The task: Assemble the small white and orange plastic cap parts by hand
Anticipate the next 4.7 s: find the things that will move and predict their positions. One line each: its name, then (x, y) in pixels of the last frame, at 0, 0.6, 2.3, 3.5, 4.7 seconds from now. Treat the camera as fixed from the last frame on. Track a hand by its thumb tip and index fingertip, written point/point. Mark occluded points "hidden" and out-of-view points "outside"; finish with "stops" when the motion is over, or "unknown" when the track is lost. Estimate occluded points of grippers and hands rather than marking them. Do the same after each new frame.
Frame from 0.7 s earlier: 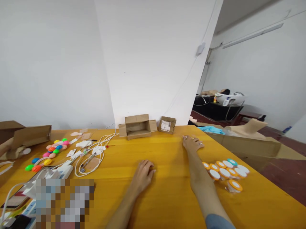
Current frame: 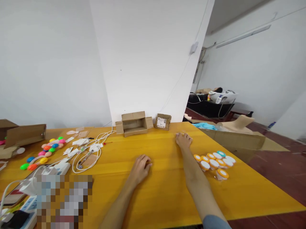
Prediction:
large white plastic disc: hidden hidden (147, 159) (146, 157) (151, 153)
left hand: (149, 164)/(151, 164) (142, 155)/(142, 152) (146, 163)/(149, 160) (133, 163)/(134, 157) (136, 160)/(137, 160)
right hand: (177, 134)/(178, 135) (150, 149)/(149, 146) unknown

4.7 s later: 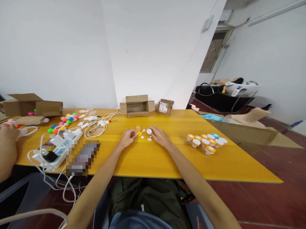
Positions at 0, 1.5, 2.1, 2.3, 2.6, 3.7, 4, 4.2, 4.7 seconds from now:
left hand: (135, 135)/(137, 135) (137, 135)/(137, 135) (137, 137)/(141, 133) (139, 137)/(143, 134) (148, 140)/(149, 137) (133, 133)/(135, 132) (136, 136)/(140, 135) (136, 135)/(140, 134) (143, 137)/(146, 137)
right hand: (151, 134)/(146, 131) (143, 132)/(141, 132) (146, 133)/(145, 130) (149, 134)/(148, 133) (151, 137)/(150, 136) (148, 134)/(148, 132) stops

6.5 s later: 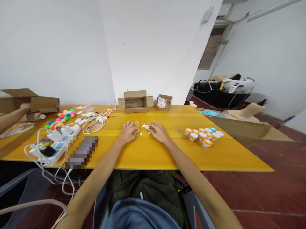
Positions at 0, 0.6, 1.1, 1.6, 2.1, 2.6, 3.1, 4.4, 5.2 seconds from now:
left hand: (136, 131)/(138, 133) (136, 128)/(140, 129) (140, 132)/(142, 130) (140, 134)/(143, 132) (141, 134)/(142, 133) (141, 134)/(142, 133) (140, 135)/(142, 133) (142, 136)/(143, 135) (143, 135)/(143, 135)
right hand: (148, 129)/(146, 129) (149, 129)/(147, 129) (149, 130)/(148, 129) (149, 130)/(148, 129) (149, 131)/(147, 133) (148, 133)/(146, 135) (148, 132)/(147, 134) (143, 133)/(143, 135) (144, 134)/(142, 136)

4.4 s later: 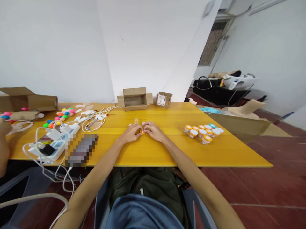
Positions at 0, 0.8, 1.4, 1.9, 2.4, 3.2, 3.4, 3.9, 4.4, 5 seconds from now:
right hand: (143, 131)/(143, 133) (143, 131)/(142, 134) (149, 130)/(144, 131) (148, 132)/(141, 134) (150, 130)/(144, 130) (148, 129)/(146, 132) stops

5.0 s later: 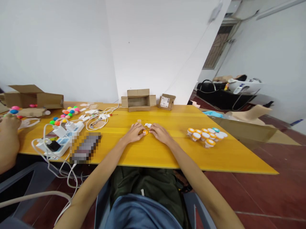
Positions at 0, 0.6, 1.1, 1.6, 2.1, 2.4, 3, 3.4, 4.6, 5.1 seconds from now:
left hand: (146, 133)/(146, 132) (146, 133)/(147, 132) (146, 134)/(147, 133) (146, 134)/(147, 133) (146, 133)/(147, 133) (146, 133)/(148, 133) (146, 134)/(147, 132) (146, 135)/(147, 132) (125, 119)/(127, 119) (132, 122)/(134, 123)
right hand: (149, 131)/(148, 133) (148, 130)/(147, 132) (146, 131)/(145, 134) (146, 132)/(145, 134) (147, 130)/(146, 132) (152, 125)/(150, 126) (150, 128)/(148, 126) (153, 128)/(147, 125) (152, 126)/(149, 126) (152, 126)/(150, 126)

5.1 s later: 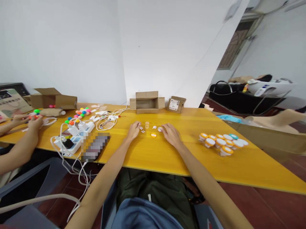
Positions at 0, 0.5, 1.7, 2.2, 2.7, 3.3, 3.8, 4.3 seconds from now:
left hand: (139, 124)/(142, 125) (142, 132)/(144, 132) (141, 129)/(145, 129) (145, 130)/(149, 127) (153, 137)/(155, 132) (154, 136)/(155, 132) stops
right hand: (161, 128)/(158, 128) (153, 130)/(150, 130) (157, 126)/(156, 129) (156, 132)/(155, 134) (155, 133)/(152, 135) (157, 132)/(154, 134) (159, 133)/(156, 135) (155, 132)/(152, 132)

